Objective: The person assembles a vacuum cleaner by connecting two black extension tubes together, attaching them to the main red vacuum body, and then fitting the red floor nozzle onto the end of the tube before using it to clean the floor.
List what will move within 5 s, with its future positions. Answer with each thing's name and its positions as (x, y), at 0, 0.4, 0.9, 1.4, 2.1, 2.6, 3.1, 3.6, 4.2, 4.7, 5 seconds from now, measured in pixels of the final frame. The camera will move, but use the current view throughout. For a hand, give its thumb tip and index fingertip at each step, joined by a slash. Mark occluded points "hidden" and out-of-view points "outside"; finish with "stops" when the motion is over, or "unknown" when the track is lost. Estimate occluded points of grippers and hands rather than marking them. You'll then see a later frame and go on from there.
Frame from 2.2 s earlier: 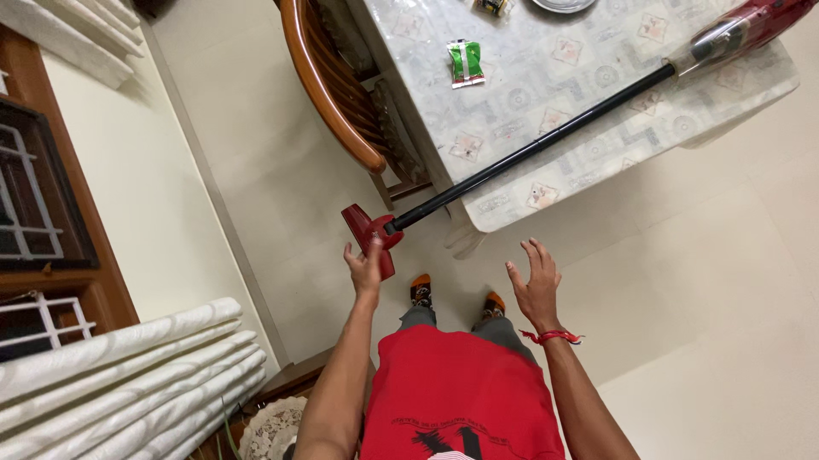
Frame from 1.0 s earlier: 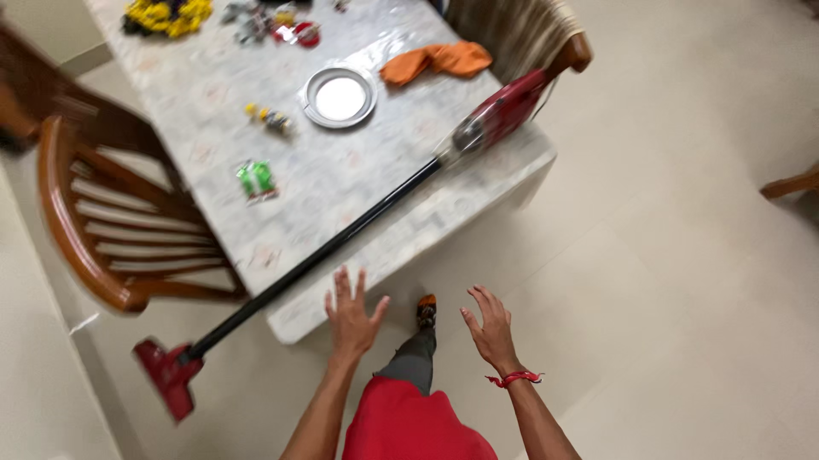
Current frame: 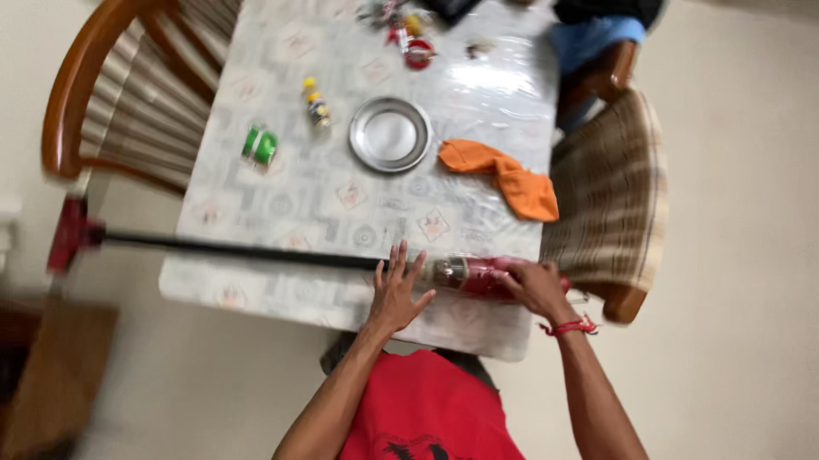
red stick vacuum cleaner: (326, 259) (337, 260) (331, 266) (359, 382) outside (636, 442) outside outside (797, 100) (761, 2) outside
left hand: (434, 297)/(423, 254) (455, 330)/(429, 295) (419, 416)/(383, 404) outside outside outside outside outside outside outside outside
right hand: (495, 274)/(497, 265) (491, 274)/(504, 291) (480, 319)/(491, 338) outside outside outside outside outside outside outside outside

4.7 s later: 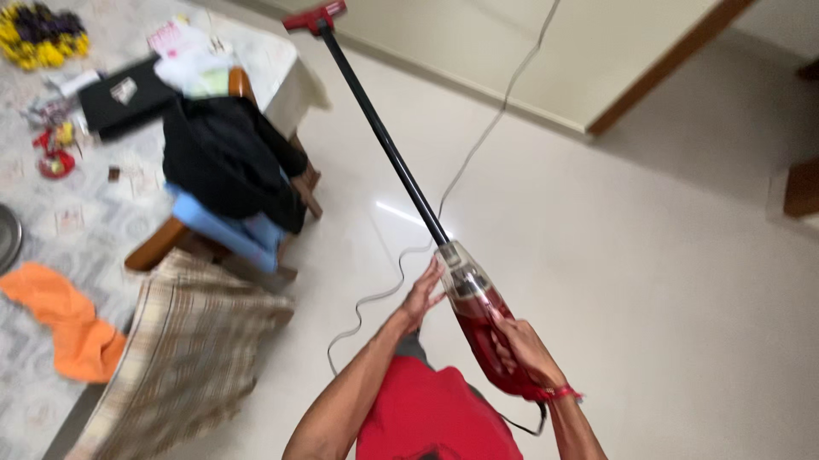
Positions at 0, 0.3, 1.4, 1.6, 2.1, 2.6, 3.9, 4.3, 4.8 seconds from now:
red stick vacuum cleaner: (416, 194) (432, 117) (451, 2) (454, 1) (502, 5) (535, 6) (659, 95) (696, 96) (695, 103)
left hand: (438, 265)/(432, 255) (463, 184)/(447, 184) (497, 22)/(473, 19) (498, 5)/(473, 2) outside outside/(559, 7) (742, 118)/(699, 106) (787, 119)/(742, 112) (789, 129)/(746, 120)
right hand: (496, 306)/(501, 336) (513, 212)/(515, 237) (501, 17)/(511, 27) (504, 11)/(515, 18) (546, 7)/(558, 11) (576, 8)/(589, 12) (694, 99)/(707, 103) (731, 97)/(744, 102) (730, 108)/(740, 116)

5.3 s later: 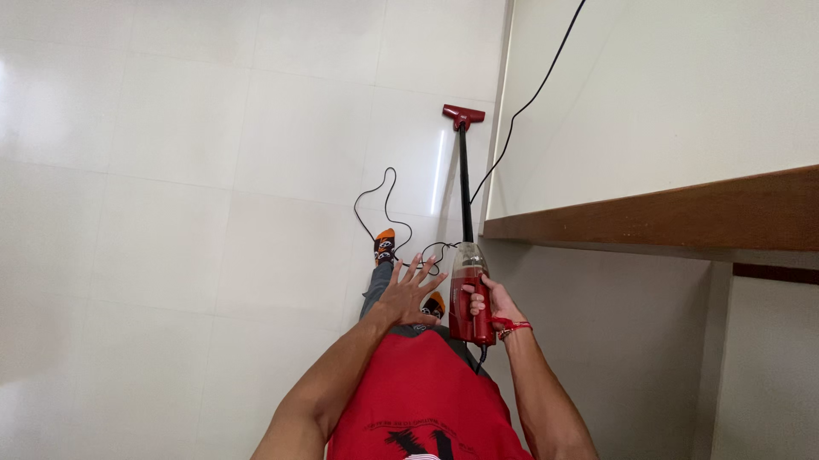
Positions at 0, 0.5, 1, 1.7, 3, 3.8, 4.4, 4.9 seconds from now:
red stick vacuum cleaner: (466, 215) (462, 220) (461, 217) (460, 203) (484, 233) (448, 327) (416, 353) (390, 362)
left hand: (438, 329)/(445, 276) (443, 353)/(451, 286) (446, 291)/(463, 270) (429, 316)/(454, 262) (461, 353)/(473, 295) (427, 439)/(442, 381) (393, 451)/(409, 400) (374, 455)/(386, 400)
right hand: (483, 274)/(465, 287) (476, 282)/(466, 296) (466, 268)/(455, 266) (464, 260)/(455, 276) (488, 289)/(479, 308) (455, 377)/(448, 396) (426, 402)/(420, 417) (401, 413)/(396, 430)

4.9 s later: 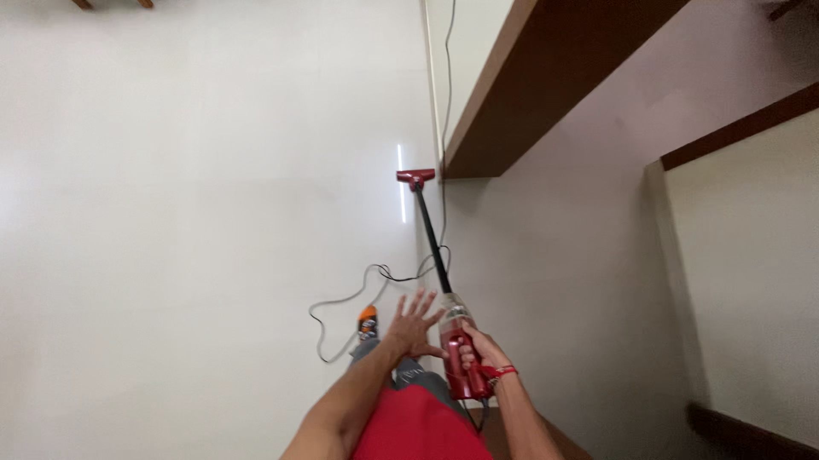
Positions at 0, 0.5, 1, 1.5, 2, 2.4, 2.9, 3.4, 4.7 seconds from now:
red stick vacuum cleaner: (439, 266) (435, 277) (430, 258) (425, 230) (427, 212) (420, 191) (428, 189) (425, 190) (413, 173)
left hand: (448, 362)/(445, 309) (437, 372)/(433, 314) (431, 346)/(425, 292) (427, 310)/(422, 266) (425, 304)/(416, 263) (422, 274)/(409, 237) (423, 255)/(414, 220) (413, 245)/(404, 210) (426, 271)/(423, 225)
right hand: (464, 320)/(464, 340) (461, 326)/(460, 344) (457, 304)/(454, 321) (448, 276)/(446, 295) (450, 260)/(448, 275) (444, 235)/(444, 250) (451, 235)/(450, 249) (450, 238)/(448, 250) (440, 217)/(442, 229)

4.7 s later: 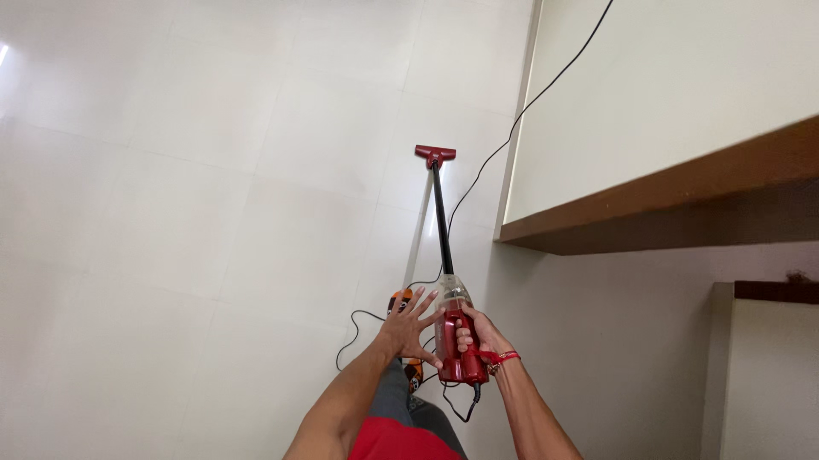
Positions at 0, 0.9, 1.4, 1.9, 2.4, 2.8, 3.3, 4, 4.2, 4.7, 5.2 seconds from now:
red stick vacuum cleaner: (444, 247) (441, 268) (428, 269) (419, 276) (409, 285) (402, 262) (405, 225) (420, 192) (424, 185) (423, 189) (423, 202)
left hand: (439, 374)/(443, 309) (426, 399)/(433, 332) (413, 411)/(422, 330) (417, 363)/(424, 340) (416, 351)/(421, 323) (396, 376)/(403, 327) (395, 339)/(403, 285) (402, 302)/(413, 254) (407, 289)/(417, 244) (406, 280)/(419, 226) (411, 285)/(417, 256)
right hand: (464, 304)/(464, 322) (456, 332)/(452, 348) (441, 340)/(436, 358) (434, 327)/(430, 340) (422, 316)/(417, 329) (416, 328)/(412, 347) (420, 290)/(414, 308) (428, 253)/(423, 268) (431, 245)/(426, 260) (430, 252)/(423, 266) (429, 261)/(422, 265)

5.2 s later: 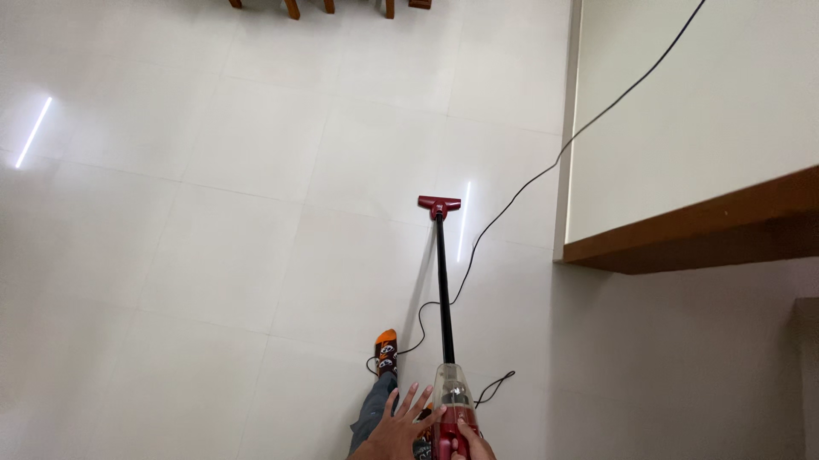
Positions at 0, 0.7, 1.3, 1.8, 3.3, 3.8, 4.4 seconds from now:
red stick vacuum cleaner: (447, 326) (439, 315) (441, 305) (441, 322) (459, 310) (462, 265) (459, 230)
left hand: outside/(443, 406) outside/(440, 393) outside/(444, 386) outside/(441, 404) outside/(465, 384) (449, 411)/(466, 333) (449, 362)/(456, 304)
right hand: (458, 413)/(449, 413) (460, 395)/(459, 420) (460, 392)/(457, 414) (455, 416)/(452, 439) (474, 403)/(469, 422) (477, 352)/(473, 373) (472, 304)/(470, 323)

